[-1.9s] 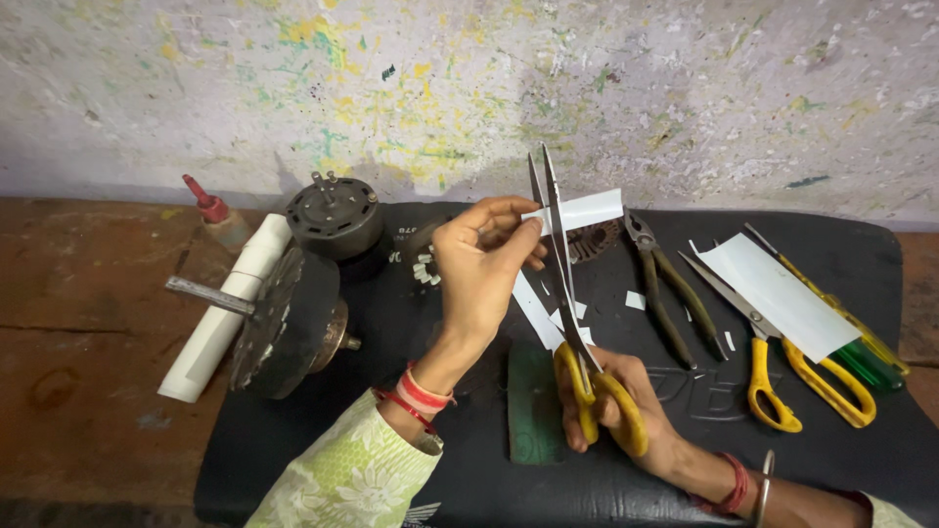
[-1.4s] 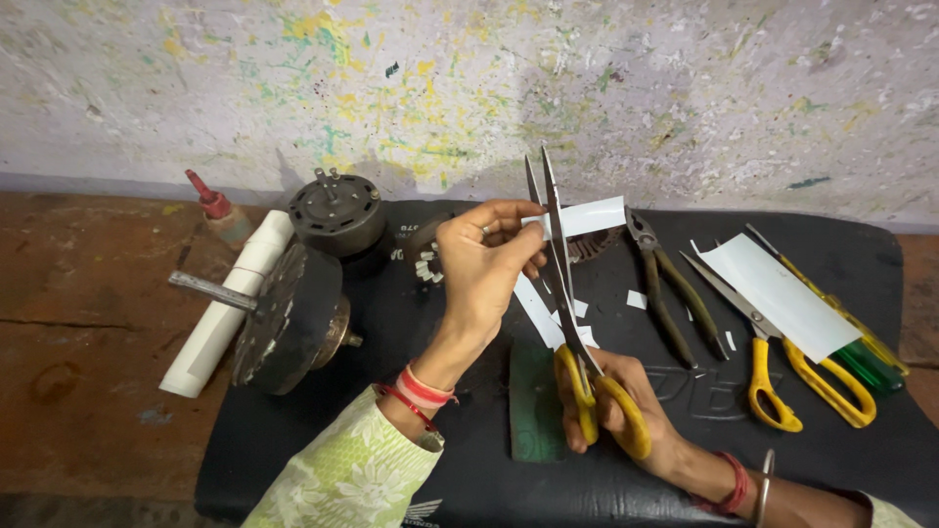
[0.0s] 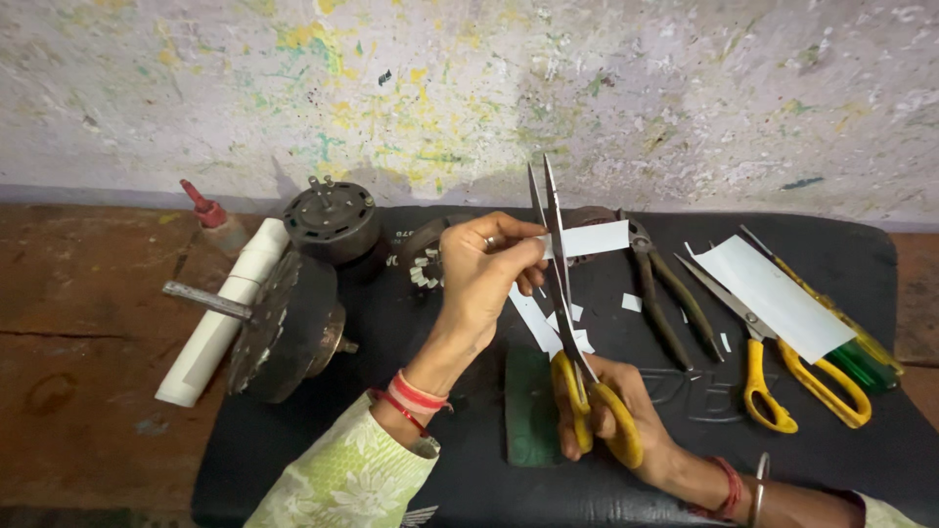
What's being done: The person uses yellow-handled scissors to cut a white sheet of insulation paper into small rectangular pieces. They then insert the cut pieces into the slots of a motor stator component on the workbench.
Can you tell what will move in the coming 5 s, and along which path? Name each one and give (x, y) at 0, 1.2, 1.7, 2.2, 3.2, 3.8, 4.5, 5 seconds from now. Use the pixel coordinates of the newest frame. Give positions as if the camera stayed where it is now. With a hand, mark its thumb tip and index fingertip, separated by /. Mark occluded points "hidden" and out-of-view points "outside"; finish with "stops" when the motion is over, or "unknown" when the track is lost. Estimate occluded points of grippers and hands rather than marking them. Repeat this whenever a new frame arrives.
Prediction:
large yellow-handled scissors: (569, 337) (581, 336) (614, 307) (613, 307) (609, 305) (589, 321) (561, 334) (559, 335)
white insulation paper strip: (587, 239) hidden hidden (559, 304) (573, 269) (538, 218) (503, 182) (538, 215)
left hand: (538, 245)/(545, 239) (553, 259)/(561, 252) (566, 289)/(572, 281) (547, 323)/(530, 306) (553, 251)/(545, 243) (507, 218)/(511, 207) (485, 205)/(467, 193) (505, 220)/(491, 192)
right hand: (604, 422)/(567, 401) (610, 421)/(569, 392) (648, 410)/(584, 387) (649, 406)/(584, 386) (648, 412)/(582, 369) (631, 403)/(575, 388) (595, 407)/(562, 399) (595, 413)/(562, 401)

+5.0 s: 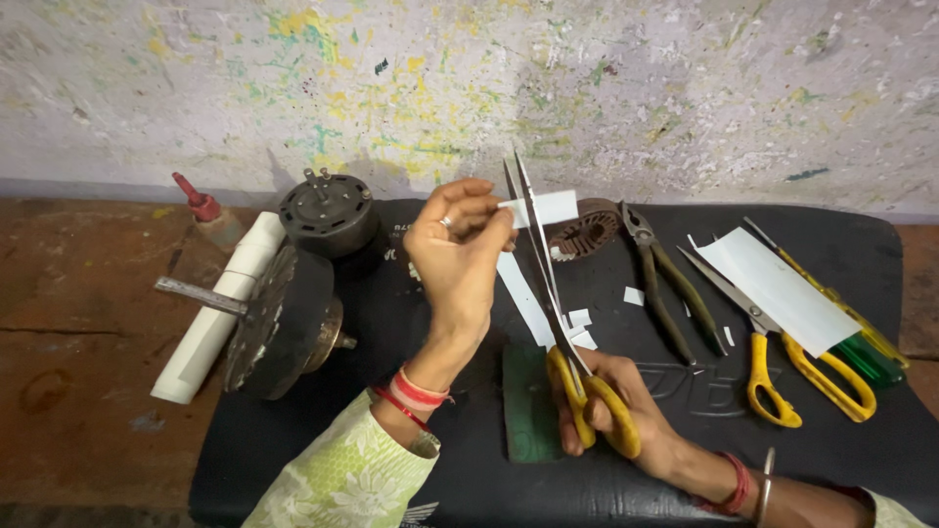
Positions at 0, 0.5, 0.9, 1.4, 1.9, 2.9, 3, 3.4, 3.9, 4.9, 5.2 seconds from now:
large yellow-handled scissors: (562, 331) (566, 328) (564, 328) (569, 326) (565, 328) (568, 327) (566, 328) (567, 328) (570, 332) (584, 325) (589, 322)
white insulation paper strip: (541, 208) (554, 212) (553, 214) (558, 210) (554, 212) (561, 211) (560, 214) (563, 218) (569, 220) (598, 252) (587, 252)
left hand: (507, 213)/(493, 184) (525, 223)/(520, 196) (524, 222)/(521, 197) (530, 222)/(532, 217) (532, 224)/(530, 219) (532, 216)/(538, 227) (532, 216)/(539, 227) (535, 218)/(545, 235) (540, 220)/(551, 235) (571, 249)/(577, 266) (575, 254)/(579, 273)
right hand: (599, 412)/(564, 399) (608, 411)/(564, 393) (606, 408)/(568, 396) (606, 410)/(566, 391) (605, 410)/(566, 392) (599, 410)/(569, 394) (600, 411)/(568, 394) (605, 416)/(568, 395) (598, 424)/(572, 400) (626, 429)/(566, 391) (625, 421)/(573, 396)

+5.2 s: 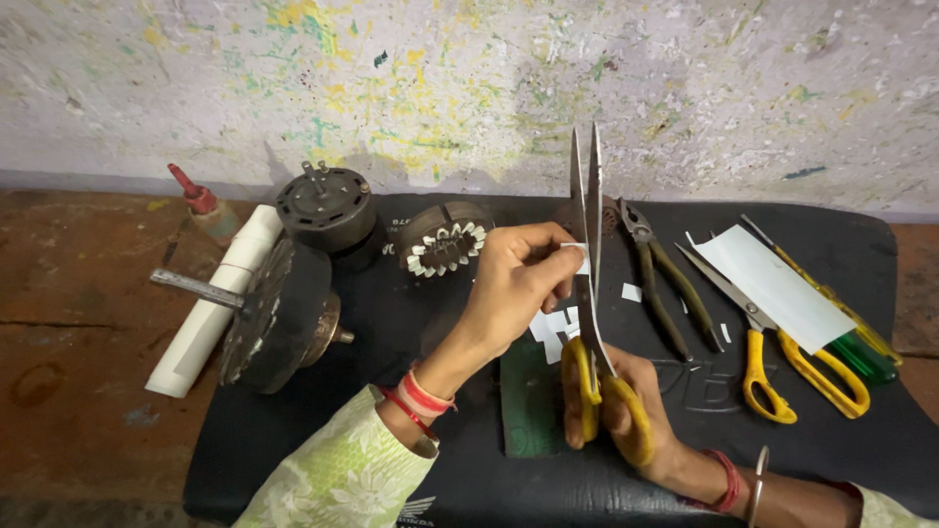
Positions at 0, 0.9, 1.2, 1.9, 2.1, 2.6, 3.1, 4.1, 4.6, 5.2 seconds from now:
large yellow-handled scissors: (590, 320) (618, 300) (612, 302) (574, 319) (568, 319) stops
white insulation paper strip: (587, 249) (557, 249) (548, 249) (524, 199) (524, 201) (537, 212) (538, 210) (513, 198) (521, 205) (526, 200)
left hand: (576, 251)/(579, 271) (537, 302)/(528, 292) (535, 260)/(542, 241) (517, 201)/(518, 191) (521, 204)/(522, 188) (529, 217)/(537, 194) (532, 220)/(531, 194) (507, 199)/(510, 166) (518, 206)/(500, 167) (519, 204)/(503, 174)
right hand: (626, 419)/(572, 393) (652, 414)/(583, 372) (646, 404)/(580, 364) (609, 408)/(562, 379) stops

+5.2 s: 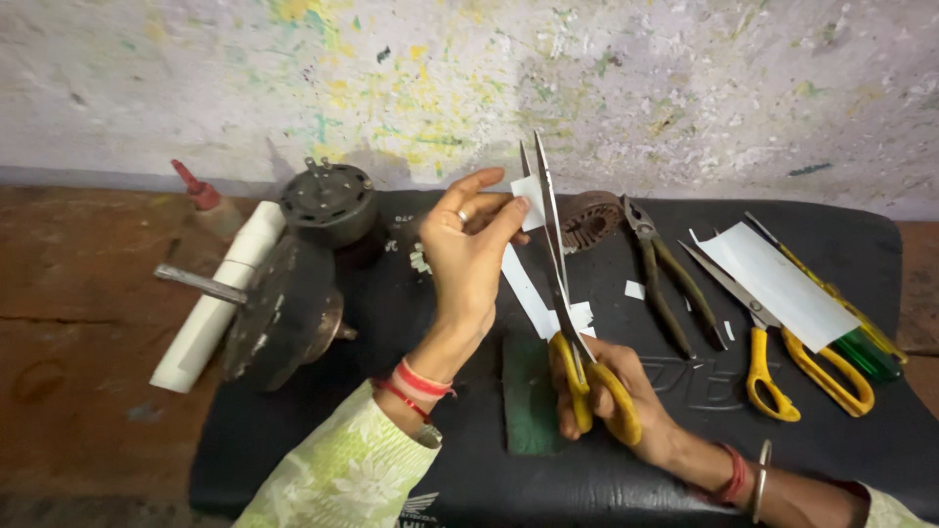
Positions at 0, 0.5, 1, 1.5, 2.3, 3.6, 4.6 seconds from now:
large yellow-handled scissors: (566, 317) (582, 297) (589, 296) (586, 293) (585, 300) (585, 304) (588, 311)
white insulation paper strip: (528, 201) (545, 182) (556, 186) (553, 184) (557, 186) (565, 194) (565, 194)
left hand: (522, 205)/(506, 175) (546, 185)/(547, 187) (560, 189)/(560, 210) (553, 185)/(558, 200) (559, 191)/(562, 206) (566, 200)/(566, 218) (567, 198)/(569, 217)
right hand: (605, 403)/(563, 384) (621, 377)/(575, 353) (632, 380)/(580, 354) (630, 381)/(582, 359) (642, 389)/(569, 348) (640, 399)/(571, 370) (616, 390)/(580, 375)

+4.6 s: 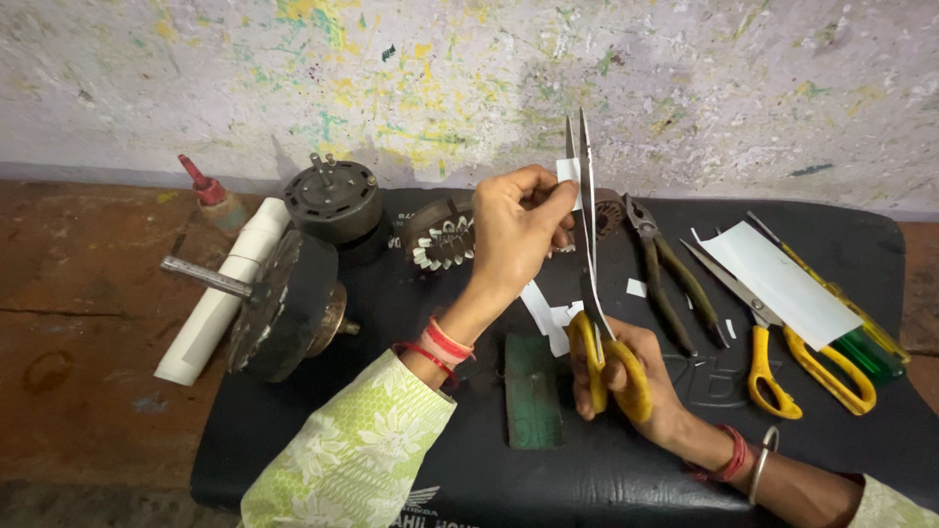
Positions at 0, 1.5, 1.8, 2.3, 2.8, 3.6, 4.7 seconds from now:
large yellow-handled scissors: (591, 296) (609, 282) (610, 280) (605, 283) (583, 294) stops
white insulation paper strip: (569, 180) (581, 196) (573, 189) (566, 170) (566, 165) (581, 182) (585, 182)
left hand: (571, 184)/(573, 204) (583, 200)/(588, 210) (570, 196)/(577, 188) (553, 174)/(551, 157) (547, 164)/(548, 154) (554, 181)/(567, 167) (559, 174)/(565, 175)
right hand: (620, 373)/(583, 362) (641, 356)/(587, 343) (643, 354)/(587, 340) (634, 353)/(586, 345) (614, 377)/(571, 353) (637, 377)/(575, 361) (630, 378)/(579, 359)

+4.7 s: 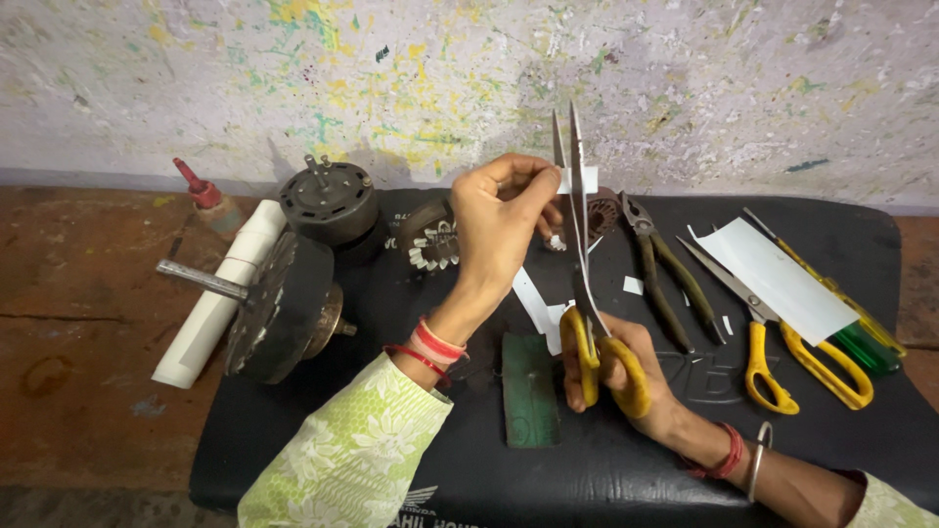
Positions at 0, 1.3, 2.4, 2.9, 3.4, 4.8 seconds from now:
large yellow-handled scissors: (582, 290) (589, 292) (594, 288) (592, 288) (588, 289) (746, 263)
white insulation paper strip: (578, 180) (592, 190) (597, 184) (599, 185) (586, 185) hidden
left hand: (552, 173)/(558, 173) (573, 190)/(570, 193) (563, 180)/(593, 159) (569, 181)/(599, 158) (563, 177)/(590, 159) (588, 274)/(595, 265)
right hand: (624, 376)/(574, 357) (630, 383)/(578, 360) (641, 370)/(580, 365) (641, 373)/(579, 357) (619, 360)/(580, 361) (783, 288)/(795, 259)

